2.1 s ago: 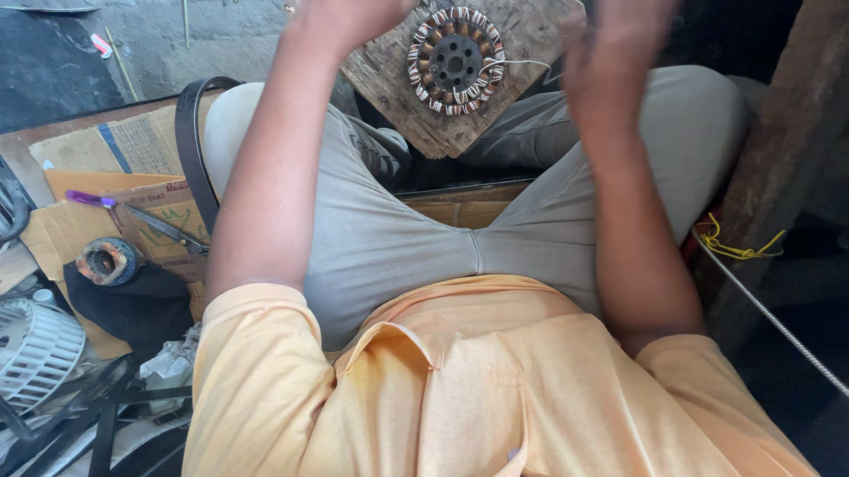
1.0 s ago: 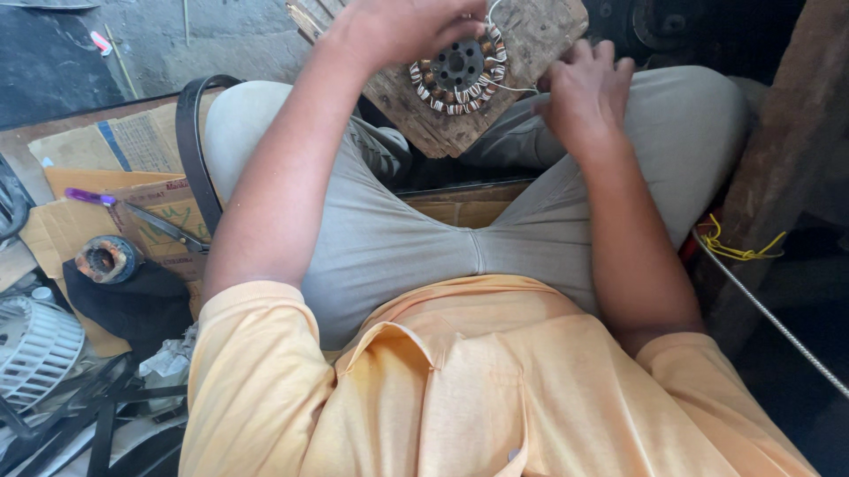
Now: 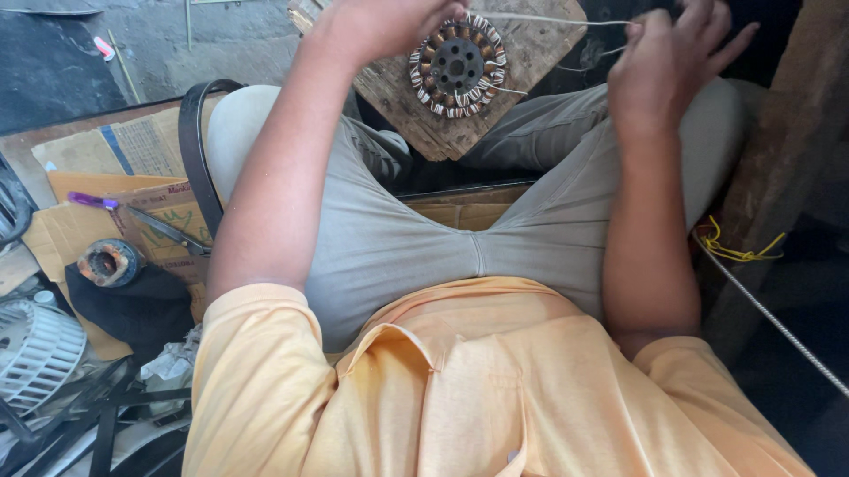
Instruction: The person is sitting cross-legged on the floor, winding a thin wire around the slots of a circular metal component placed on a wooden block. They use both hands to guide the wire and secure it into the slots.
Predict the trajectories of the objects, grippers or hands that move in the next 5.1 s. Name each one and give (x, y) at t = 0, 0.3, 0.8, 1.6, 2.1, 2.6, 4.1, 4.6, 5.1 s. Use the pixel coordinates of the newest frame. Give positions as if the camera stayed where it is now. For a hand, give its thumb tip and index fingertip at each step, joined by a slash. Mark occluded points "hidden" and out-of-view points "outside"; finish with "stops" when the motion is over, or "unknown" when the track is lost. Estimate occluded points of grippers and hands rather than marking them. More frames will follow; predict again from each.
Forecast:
thin white string: (550, 20) (495, 52) (513, 34) (510, 45) (508, 43) (508, 39) (514, 53) (507, 49) (489, 48)
left hand: (460, 22)/(464, 9) (475, 46)/(480, 40) (472, 37)/(475, 33) (469, 38)/(461, 30) (468, 30)/(464, 22) (467, 32)/(472, 19) (466, 40)/(474, 30) (474, 48)/(476, 37) (476, 51)/(470, 49)
right hand: (636, 31)/(645, 14) (494, 65)/(504, 10) (534, 36)/(529, 30) (518, 50)/(528, 48) (522, 44)/(529, 39) (524, 43)/(530, 35) (519, 54)/(527, 47) (518, 57)/(528, 22) (492, 62)/(497, 45)

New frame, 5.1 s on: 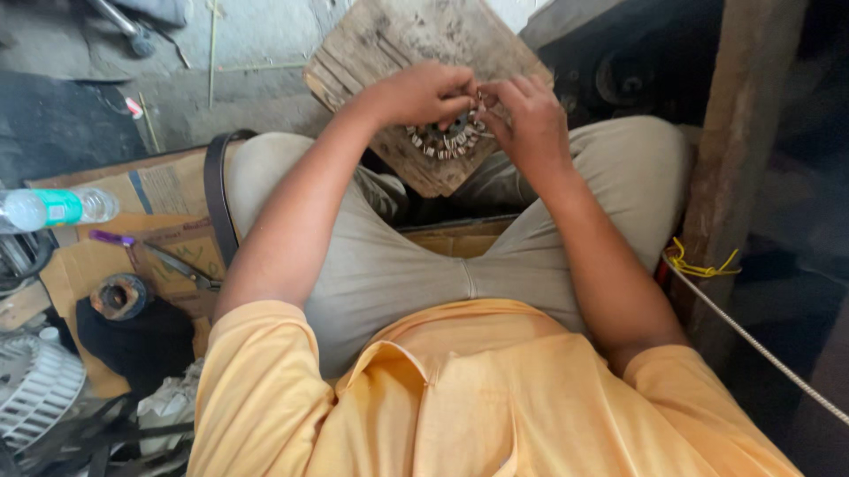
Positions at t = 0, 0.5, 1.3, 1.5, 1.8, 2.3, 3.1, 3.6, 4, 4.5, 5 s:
thin white string: (480, 101) (477, 113) (504, 114) (504, 115) (503, 110) (488, 115) (499, 111) (496, 112) (492, 112) (491, 111) (488, 120)
left hand: (470, 104)/(465, 102) (467, 109)/(460, 110) (463, 101)/(457, 99) (461, 115)/(457, 104) (468, 132)/(464, 125) (465, 122)/(471, 119) (451, 116)/(453, 108) (449, 120)/(451, 114) stops
right hand: (483, 111)/(488, 97) (485, 112)/(487, 104) (494, 118)/(500, 116) (497, 118)/(503, 118) (494, 112)/(502, 111) (489, 114)/(496, 110) (492, 121)/(502, 121) (488, 120)/(495, 118) (486, 123)/(490, 118) (485, 121)/(490, 116) (483, 125)/(494, 124)

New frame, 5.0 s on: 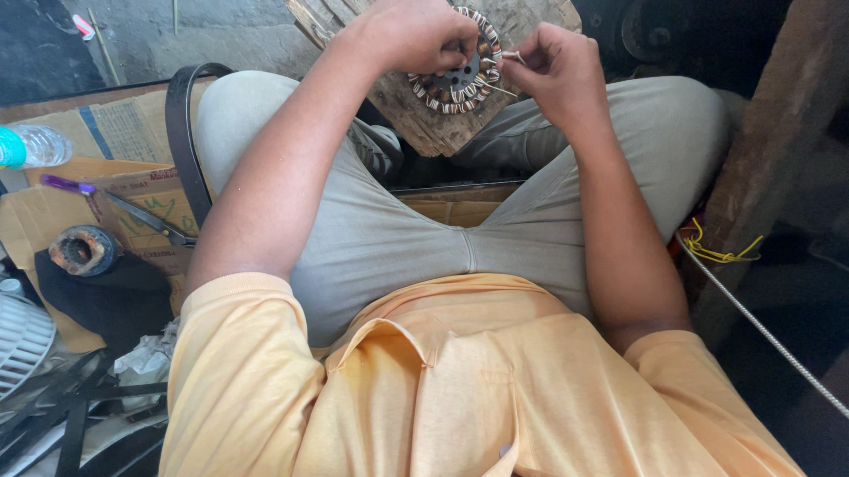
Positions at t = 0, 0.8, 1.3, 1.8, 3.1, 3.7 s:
thin white string: (507, 56) (504, 63) (465, 44) (464, 48) outside (494, 77)
right hand: (501, 61)/(514, 60) (500, 71)/(513, 68) (498, 80)/(506, 70) (502, 77)/(507, 69) (512, 67)/(503, 64) (521, 52)/(506, 43)

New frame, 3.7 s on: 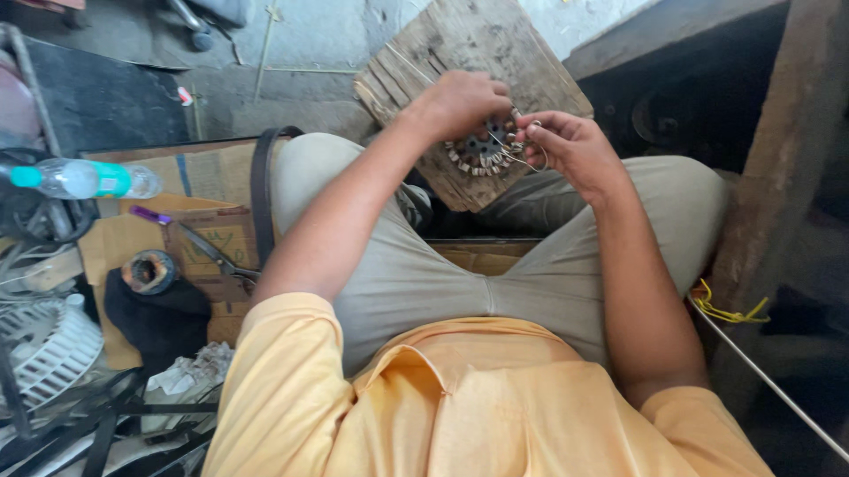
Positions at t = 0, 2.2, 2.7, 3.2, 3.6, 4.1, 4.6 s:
thin white string: (511, 150) (470, 100) (503, 91) (540, 81) (541, 130) (572, 89) (574, 93)
right hand: (533, 131)/(521, 124) (503, 155)/(504, 146) (497, 145)/(504, 108) (593, 108)/(585, 114) (586, 113)/(594, 86) (659, 96)/(660, 92) (650, 93)/(637, 102)

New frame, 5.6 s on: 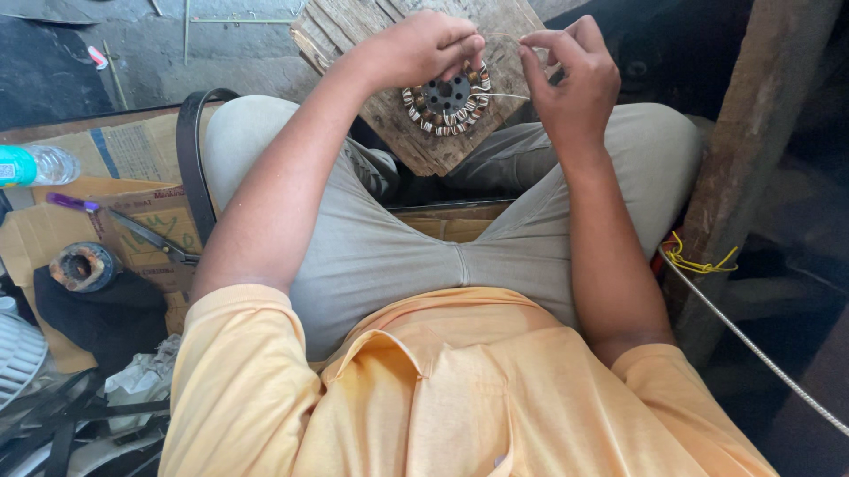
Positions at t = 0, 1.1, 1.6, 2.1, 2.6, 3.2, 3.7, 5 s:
left hand: (481, 41)/(473, 64) (455, 107)/(452, 97) (461, 102)/(460, 96) (464, 105)/(462, 108) (456, 122)/(468, 114) (452, 160)/(475, 110) (450, 166)/(476, 112) (460, 103)/(460, 91)
right hand: (526, 52)/(527, 39) (516, 56)/(526, 54) (509, 63)/(518, 60) (511, 73)/(518, 64) (502, 75)/(511, 69) stops

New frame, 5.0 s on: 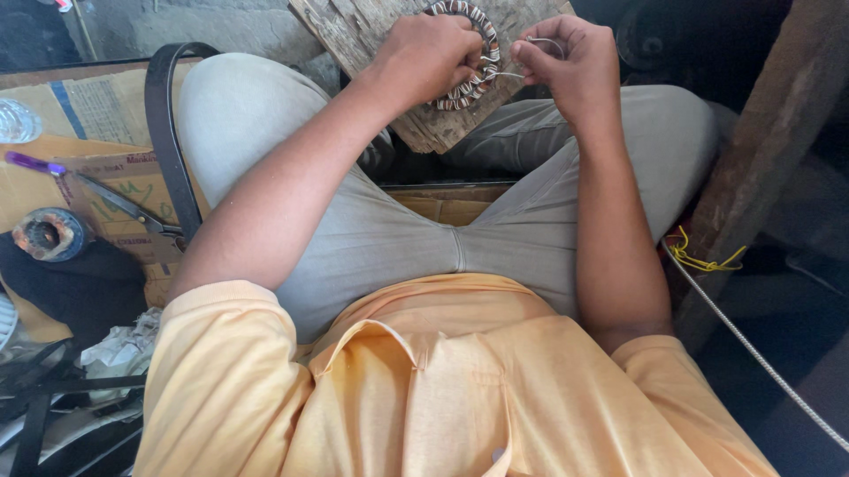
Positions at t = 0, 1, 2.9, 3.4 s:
thin white string: (509, 74) (507, 73) (450, 11) (448, 12)
right hand: (514, 44)/(523, 40) (513, 45)/(521, 44) (504, 78)/(507, 70) (502, 82)/(507, 73)

